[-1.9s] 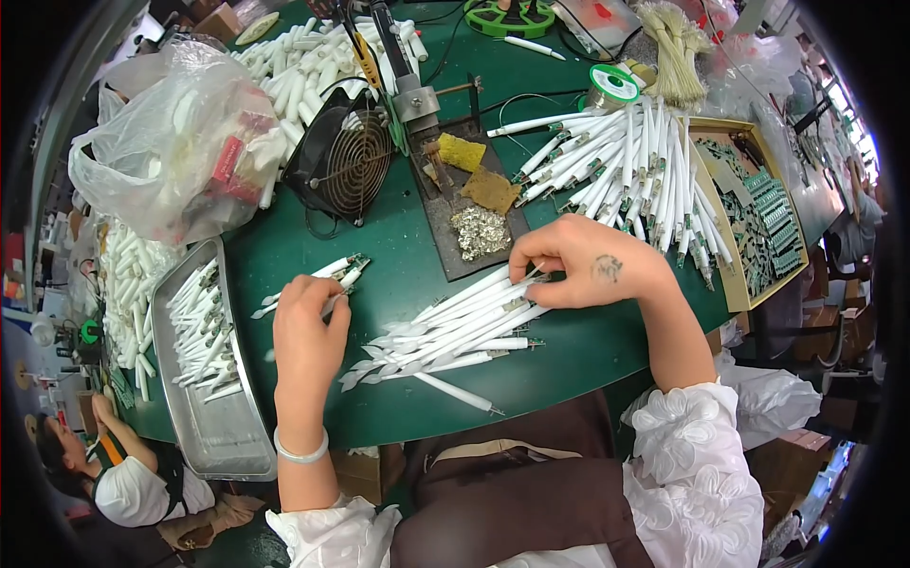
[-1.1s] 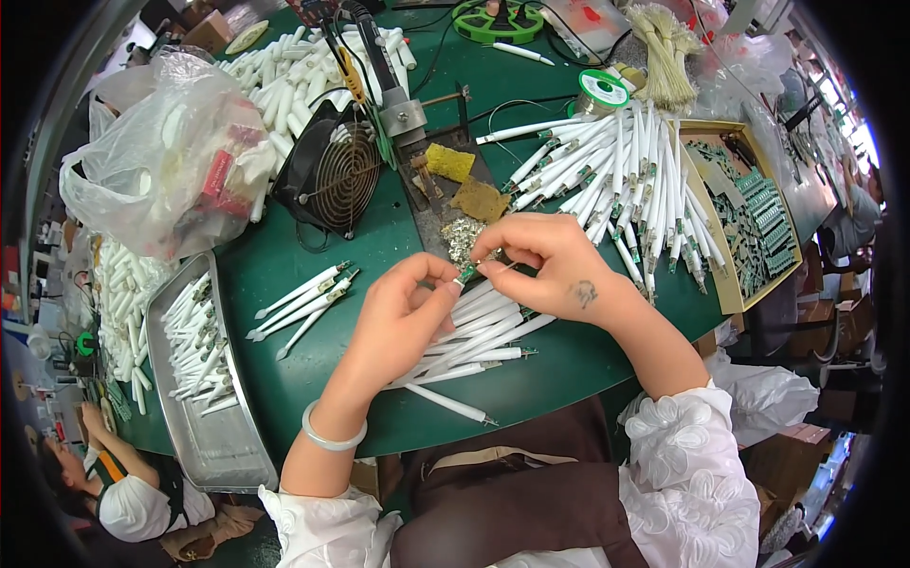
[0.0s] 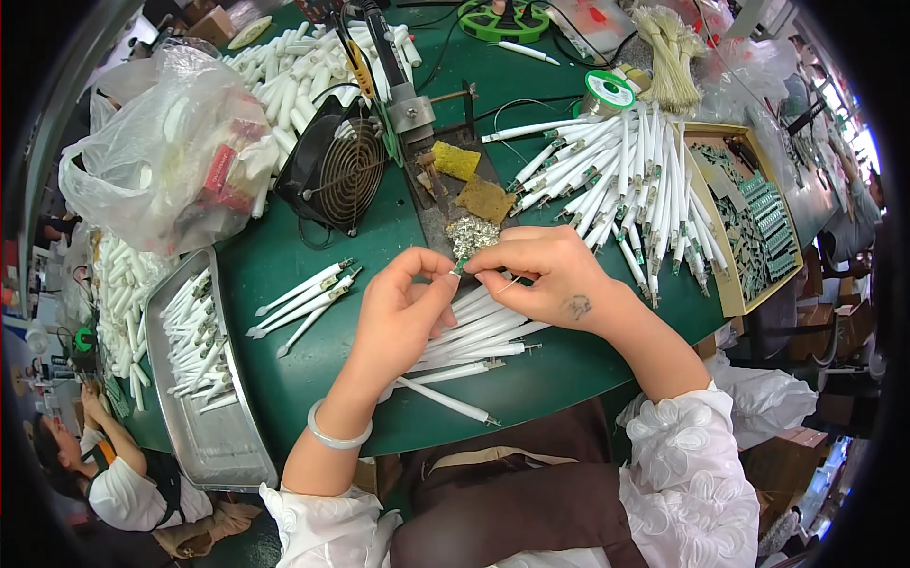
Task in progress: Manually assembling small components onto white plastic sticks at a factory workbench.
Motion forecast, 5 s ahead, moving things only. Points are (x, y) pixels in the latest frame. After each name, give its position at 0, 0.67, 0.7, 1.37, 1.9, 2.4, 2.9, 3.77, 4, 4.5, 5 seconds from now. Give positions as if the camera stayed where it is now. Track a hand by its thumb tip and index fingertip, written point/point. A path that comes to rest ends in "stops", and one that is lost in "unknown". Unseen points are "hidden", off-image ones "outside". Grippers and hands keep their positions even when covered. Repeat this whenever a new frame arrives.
white candle stick with circuit board: (439, 287) (437, 287) (437, 287) (448, 282) (447, 280) (438, 302) (425, 269) (419, 280) (422, 280) (439, 244) (422, 251)
thin solder wire: (510, 280) (509, 281) (509, 281) (508, 289) (502, 289) (490, 279) (465, 233) (472, 234) (471, 234) (463, 230) (460, 226)
left hand: (455, 281)/(451, 279) (451, 278)/(448, 277) (451, 278)/(448, 277) (454, 282)/(447, 282) (457, 284)/(450, 282) (449, 280)/(447, 282) (443, 241)/(440, 246) (441, 244)/(439, 246) (446, 245)/(444, 248) (440, 233)/(442, 241) unknown
right hand: (489, 276)/(475, 268) (488, 278)/(473, 268) (488, 278)/(474, 268) (485, 278)/(470, 266) (485, 283)/(468, 272) (479, 282)/(468, 257) (472, 241)/(482, 237) (468, 248)/(466, 226) (468, 246)/(467, 230) (471, 240)/(479, 234) (469, 234)/(474, 229)

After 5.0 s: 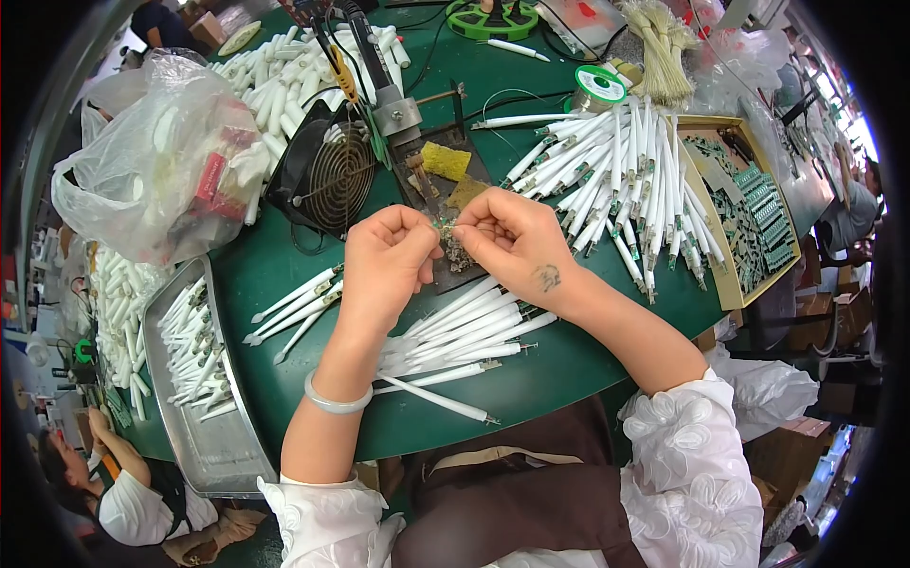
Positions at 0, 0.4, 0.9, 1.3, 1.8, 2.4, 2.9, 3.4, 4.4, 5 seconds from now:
white candle stick with circuit board: (414, 254) (401, 260) (335, 322) (317, 342) stops
white candle stick with circuit board: hidden (457, 303) (457, 303) (469, 292) (442, 289) (440, 288) (432, 284) (440, 281) (442, 292) (440, 292)
thin solder wire: (452, 227) (490, 228) (507, 266) (496, 274) (498, 270) (496, 271) (600, 102) (467, 269) (462, 281) (459, 281)
right hand: (461, 235)/(466, 230) (491, 243)/(495, 237) (518, 273)/(515, 266) (505, 284)/(505, 277) (486, 272)/(479, 264) (485, 274)/(478, 265) (625, 105)/(582, 95) (473, 273)/(460, 265) (470, 283)/(462, 277) (471, 286)/(466, 276)

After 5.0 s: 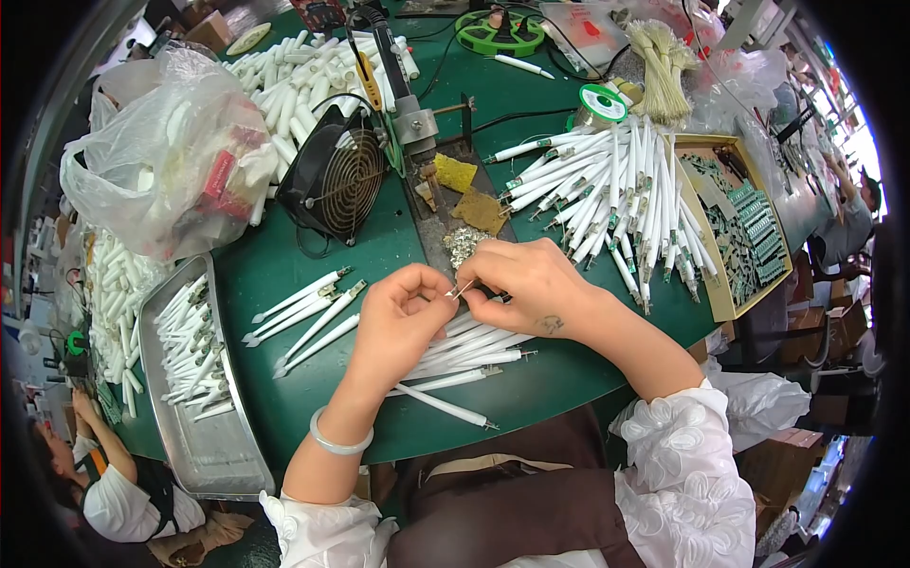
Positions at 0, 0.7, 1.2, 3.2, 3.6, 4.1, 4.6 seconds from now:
white candle stick with circuit board: (445, 298) (444, 280) (430, 279) (411, 267) (369, 302) (345, 328) (324, 352)
white candle stick with circuit board: hidden hidden hidden (464, 315) (464, 315) (464, 315) (447, 294)
thin solder wire: (465, 288) (457, 261) (468, 244) (476, 237) (520, 255) (517, 274) (493, 254)
left hand: (453, 301)/(451, 297) (443, 273)/(442, 278) (438, 256)/(440, 262) (414, 241)/(418, 244) (375, 292)/(373, 296) (375, 314)/(373, 301) (459, 295)/(456, 280)
right hand: (476, 293)/(472, 284) (465, 276)/(473, 261) (475, 252)/(484, 246) (485, 245)/(496, 244) (542, 274)/(540, 265) (534, 289)/(531, 282) (499, 272)/(499, 262)

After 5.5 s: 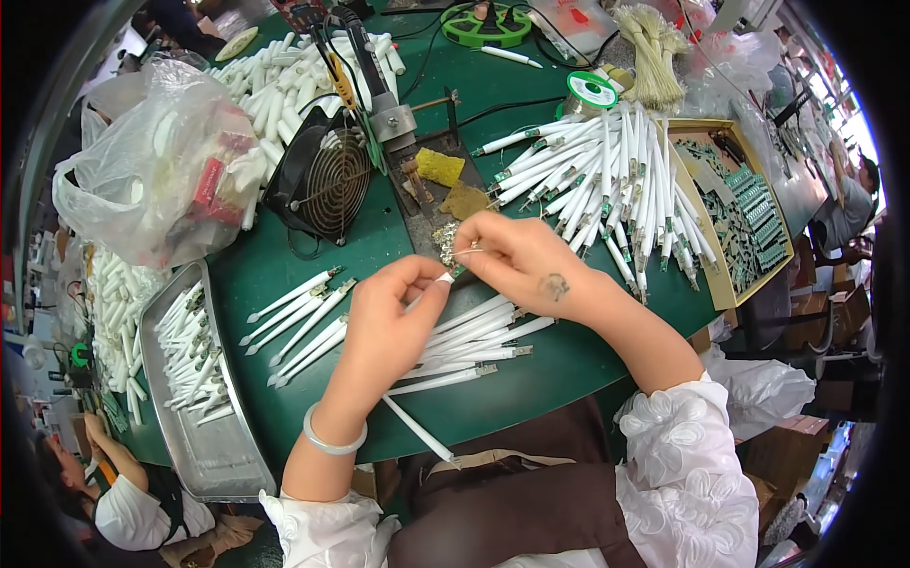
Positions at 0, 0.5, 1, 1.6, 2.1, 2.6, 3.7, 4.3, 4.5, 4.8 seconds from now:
white candle stick with circuit board: (437, 287) (435, 286) (425, 298) (436, 290) (435, 289) (443, 291) (431, 266) (423, 262) stops
thin solder wire: (466, 251) (471, 282) (466, 278) (460, 291) (465, 293) (466, 274) (457, 239) (450, 230) (449, 230) (458, 231)
left hand: (441, 286)/(437, 281) (439, 288)/(441, 284) (440, 290)/(437, 283) (445, 293)/(442, 283) (443, 292)/(441, 282) (443, 288)/(443, 284) (427, 254)/(432, 258) (424, 240)/(431, 244) unknown
right hand: (472, 267)/(471, 254) (473, 273)/(466, 268) (475, 276)/(468, 268) (473, 276)/(469, 270) (472, 283)/(466, 274) (468, 283)/(468, 267) (463, 247)/(472, 240) (460, 239)/(469, 235) stops

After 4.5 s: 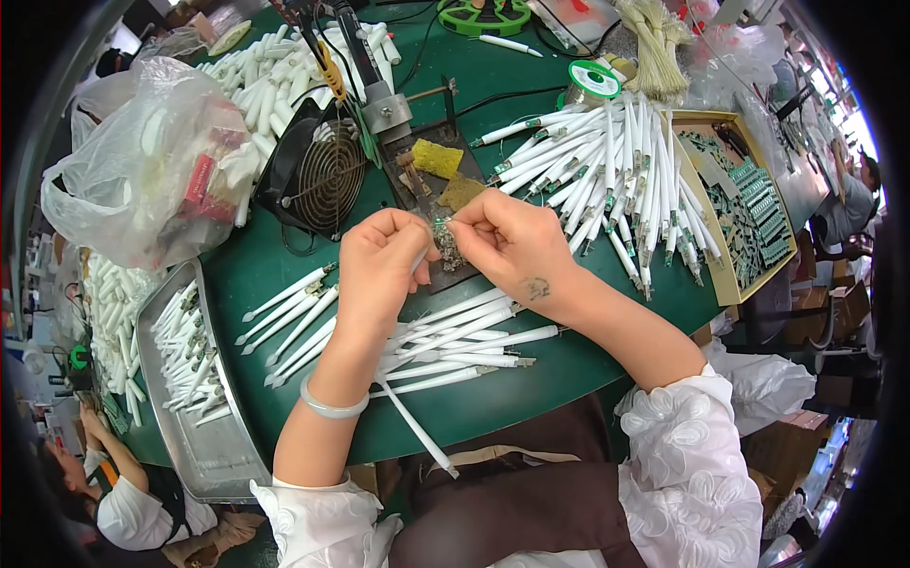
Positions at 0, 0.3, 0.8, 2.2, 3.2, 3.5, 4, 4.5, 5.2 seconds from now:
white candle stick with circuit board: (419, 263) (418, 267) (417, 261) (314, 340) stops
white candle stick with circuit board: hidden (460, 308) (460, 308) (460, 308) (445, 283) (445, 281) (441, 284) (433, 293) (441, 288)
thin solder wire: (448, 224) (457, 226) (446, 223) (539, 222) (477, 246) (473, 267) (471, 266) (462, 268) (467, 275)
right hand: (457, 232)/(467, 229) (462, 234)/(472, 232) (457, 233)/(465, 230) (535, 236)/(554, 247) (483, 266)/(481, 258) (483, 270)/(476, 263) (479, 272)/(476, 265) (470, 273)/(468, 264) (473, 282)/(471, 272)

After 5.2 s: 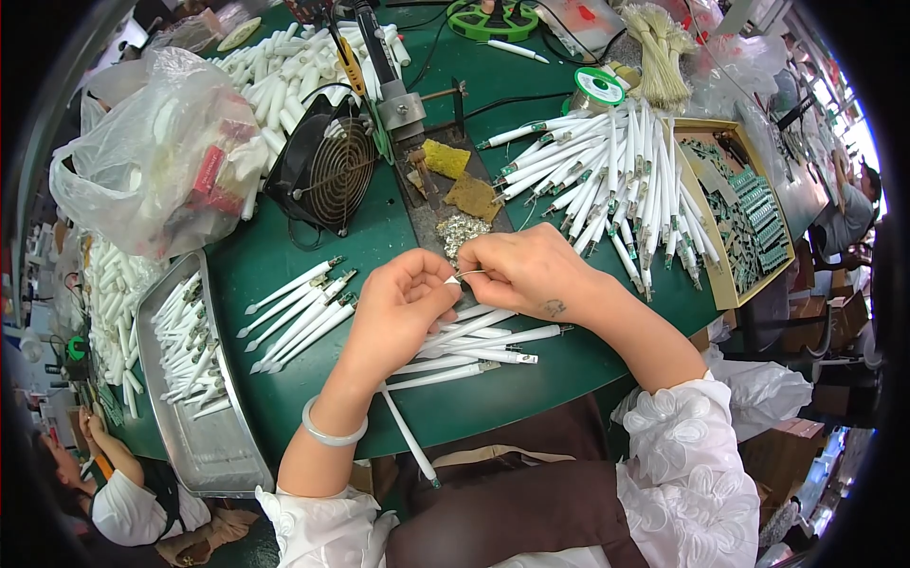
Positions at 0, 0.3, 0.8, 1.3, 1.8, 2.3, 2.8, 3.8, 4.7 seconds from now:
white candle stick with circuit board: (446, 284) (443, 284) (444, 281) (449, 282) (444, 287) (432, 300) (425, 297) (417, 276) (410, 270)
thin solder wire: (472, 273) (470, 271) (470, 272) (470, 267) (465, 258) (467, 250) (466, 237) (455, 229) (456, 223)
left hand: (456, 290)/(452, 282) (455, 291)/(450, 284) (452, 281)/(448, 277) (452, 277)/(451, 279) (450, 275)/(443, 278) (450, 266)/(437, 276) (446, 258)/(432, 268) (432, 236)/(429, 246) (423, 230)/(420, 241)
right hand: (477, 280)/(476, 270) (475, 278)/(472, 269) (477, 278)/(476, 268) (474, 276)/(473, 264) (475, 271)/(469, 254) (471, 266)/(469, 245) (468, 256)/(468, 244) (463, 239)/(473, 235) (462, 231)/(472, 230)

